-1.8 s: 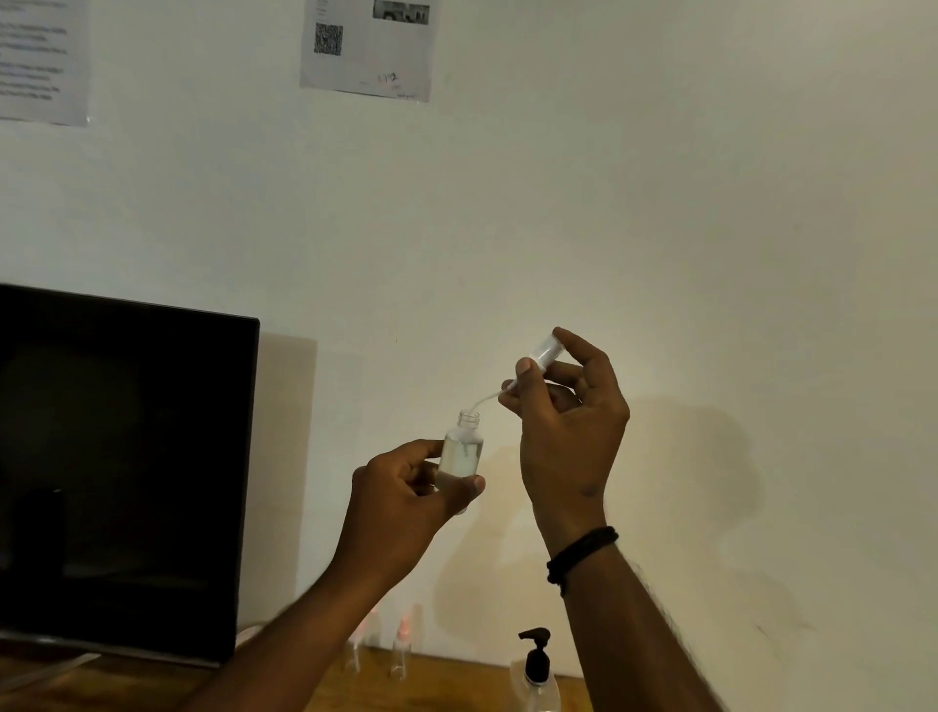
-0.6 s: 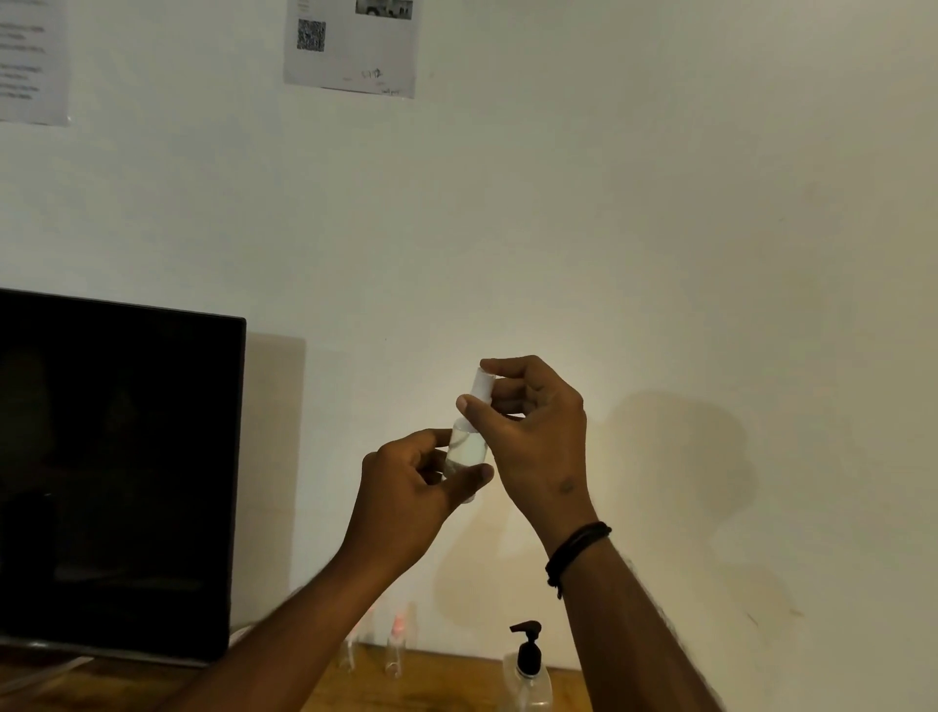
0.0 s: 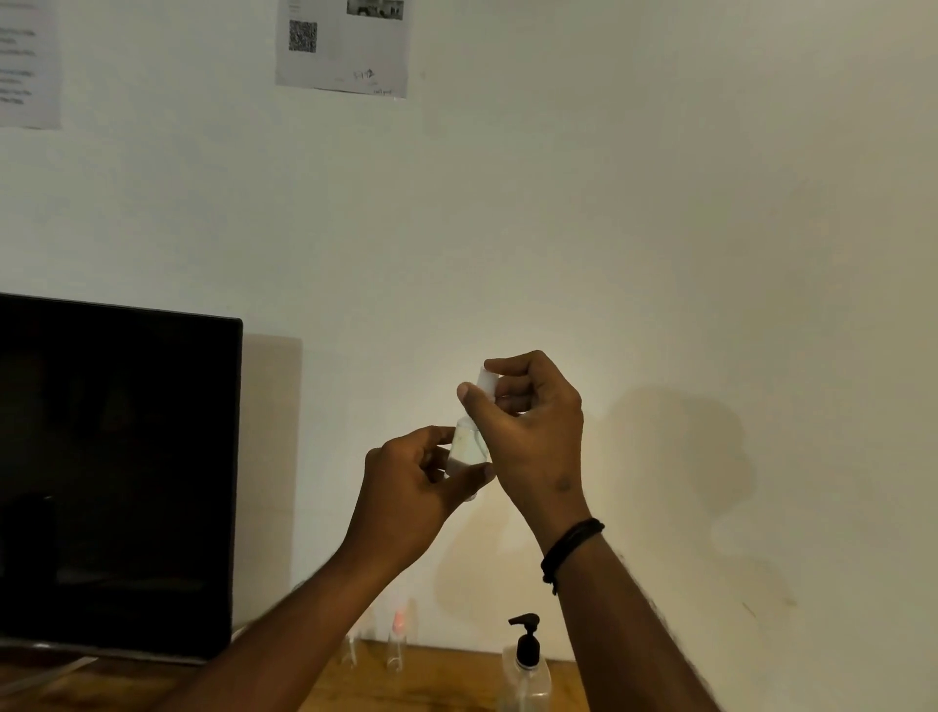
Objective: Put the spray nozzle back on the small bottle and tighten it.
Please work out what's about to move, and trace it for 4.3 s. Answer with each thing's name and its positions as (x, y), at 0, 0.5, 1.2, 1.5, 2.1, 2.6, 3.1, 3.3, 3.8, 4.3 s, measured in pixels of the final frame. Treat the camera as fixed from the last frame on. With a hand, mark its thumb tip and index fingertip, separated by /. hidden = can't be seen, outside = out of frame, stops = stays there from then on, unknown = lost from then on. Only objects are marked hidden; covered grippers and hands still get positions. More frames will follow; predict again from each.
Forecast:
small clear bottle: (467, 454) (468, 455) (467, 458) (466, 458) (458, 461) (452, 474) (434, 571) (427, 615) (431, 674) (445, 649)
white spray nozzle: (485, 386) (484, 385) (480, 396) (478, 396) (465, 402) (462, 416) (440, 533) (429, 581) (435, 644) (447, 619)
left hand: (495, 466)/(476, 432) (491, 467)/(476, 435) (492, 472)/(474, 443) (489, 473)/(472, 442) (483, 475)/(463, 450) (473, 485)/(457, 461) (448, 584)/(431, 566) (433, 636)/(425, 611) (429, 679)/(434, 668) (436, 644)/(451, 640)
right hand: (468, 389)/(488, 375) (474, 390)/(481, 371) (461, 404)/(476, 379) (475, 402)/(476, 380) (459, 416)/(458, 384) (452, 427)/(462, 387) (422, 543)/(443, 503) (416, 609)/(428, 577) (429, 670)/(433, 646) (447, 649)/(452, 624)

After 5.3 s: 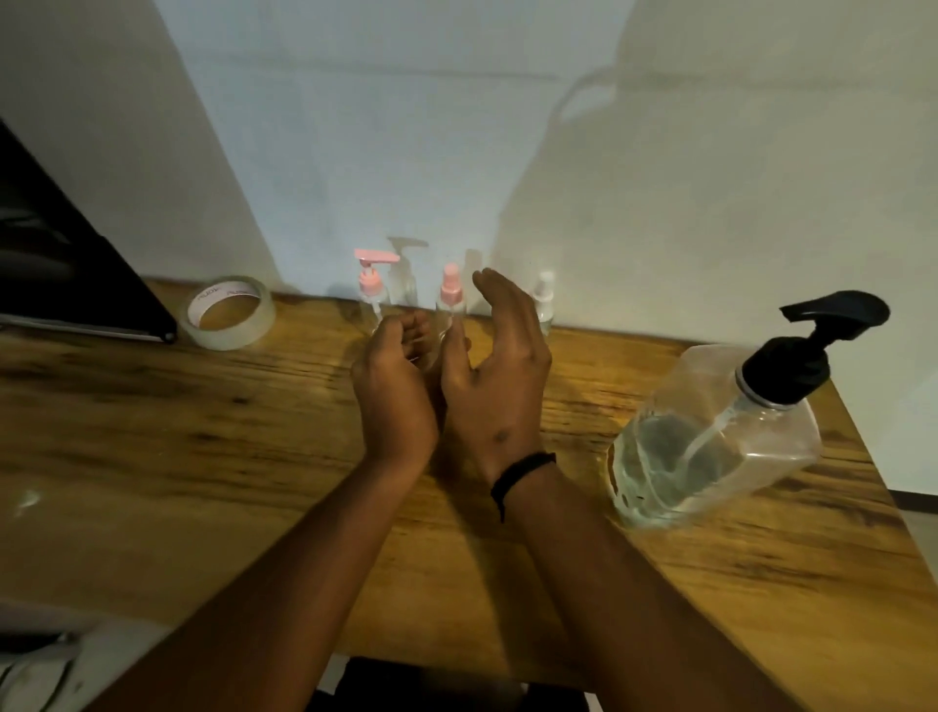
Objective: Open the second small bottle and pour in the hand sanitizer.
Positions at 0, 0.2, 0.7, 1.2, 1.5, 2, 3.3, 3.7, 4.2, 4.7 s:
small clear bottle: (450, 314) (450, 314) (449, 333) (466, 352) hidden hidden hidden hidden hidden hidden
pink spray nozzle: (451, 285) (451, 285) (449, 291) (490, 174) hidden hidden hidden hidden hidden hidden
left hand: (432, 332)/(423, 313) (435, 322)/(427, 291) (430, 327)/(436, 313) (484, 342)/(449, 231) unknown
right hand: (463, 321)/(481, 277) (447, 320)/(468, 289) (452, 323)/(457, 301) (458, 309)/(486, 265) unknown

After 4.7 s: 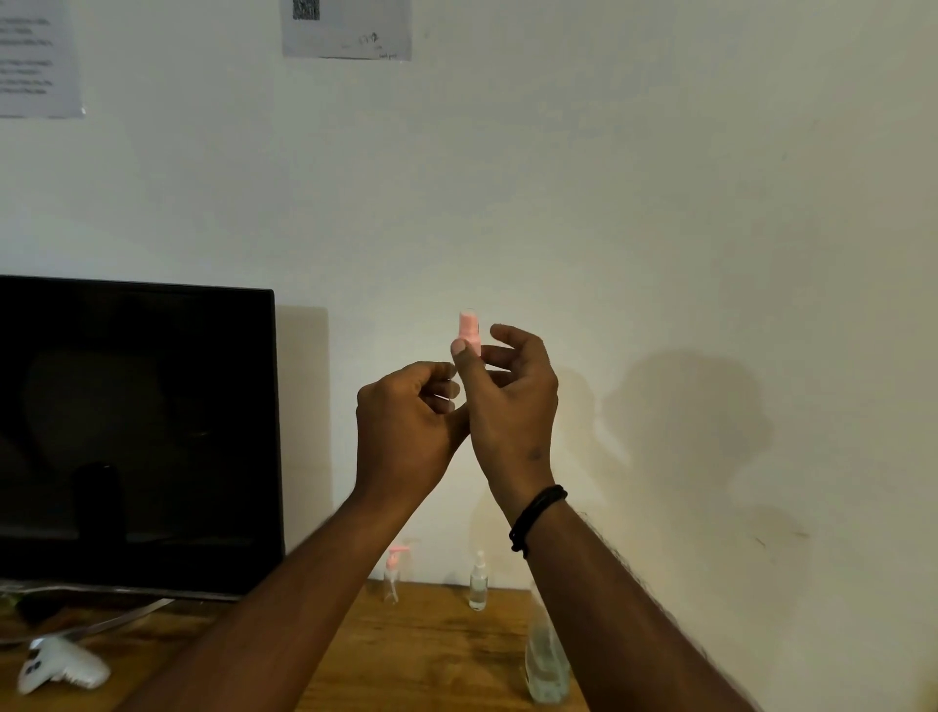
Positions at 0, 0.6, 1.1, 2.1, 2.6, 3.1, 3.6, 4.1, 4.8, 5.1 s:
small clear bottle: (463, 393) (463, 394) (465, 395) (466, 397) (462, 404) (464, 414) (444, 478) (413, 630) (397, 647) (395, 644)
pink spray nozzle: (469, 333) (468, 333) (471, 335) (472, 337) (473, 347) (479, 311) (516, 363) (448, 598) (415, 680) (417, 679)
left hand: (479, 386)/(454, 365) (476, 390)/(453, 364) (476, 392)/(454, 367) (472, 394)/(457, 369) (468, 400)/(455, 382) (476, 423)/(447, 396) (456, 495)/(434, 469) (424, 642)/(411, 617) (407, 657)/(397, 627) (407, 655)/(395, 625)
right hand: (463, 337)/(488, 326) (471, 342)/(475, 345) (476, 334)/(468, 342) (480, 338)/(485, 334) (451, 352)/(489, 345) (472, 312)/(477, 330) (513, 355)/(514, 363) (449, 602)/(448, 591) (415, 688)/(411, 675) (414, 688)/(412, 668)

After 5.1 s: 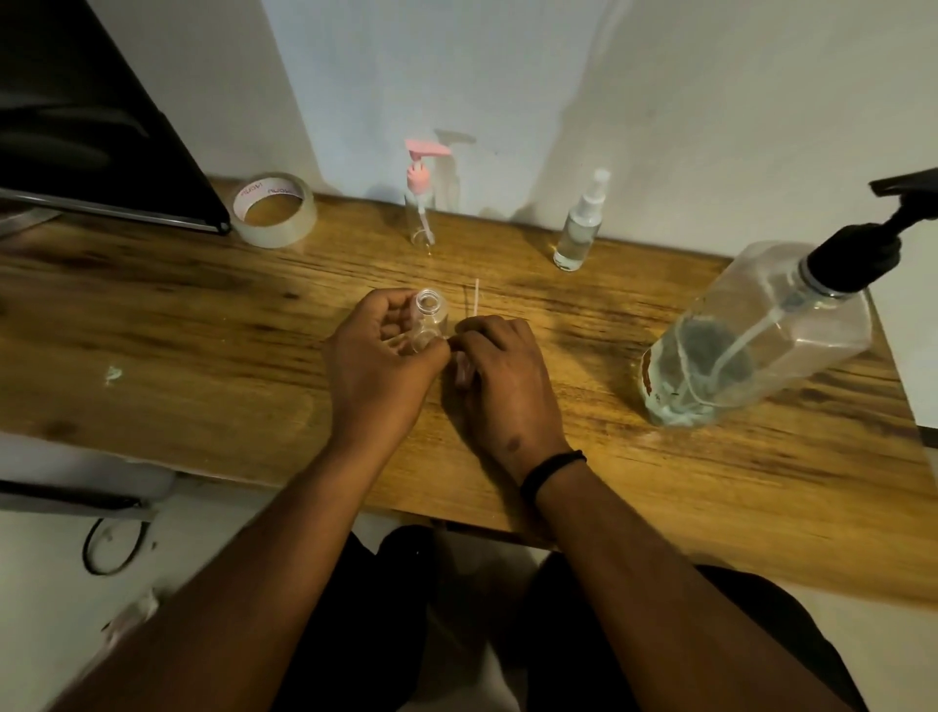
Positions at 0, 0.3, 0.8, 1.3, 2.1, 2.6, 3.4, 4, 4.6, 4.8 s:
small clear bottle: (425, 323) (432, 313) (652, 181) hidden (712, 257) (741, 246) (740, 234) (756, 225) (744, 233) (750, 224)
left hand: (445, 340)/(423, 295) (450, 332)/(426, 290) (665, 222)/(650, 102) unknown
right hand: (459, 374)/(456, 350) (464, 364)/(465, 334) (733, 218)/(691, 150) unknown

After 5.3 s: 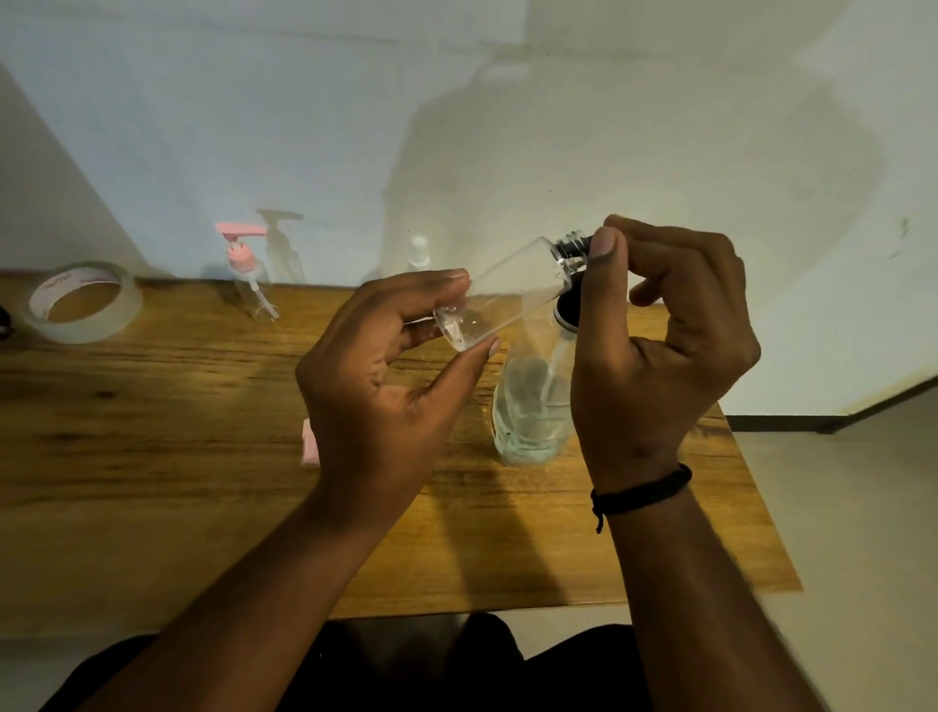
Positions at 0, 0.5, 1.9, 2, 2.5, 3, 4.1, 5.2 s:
left hand: (483, 333)/(444, 283) (489, 338)/(453, 292) stops

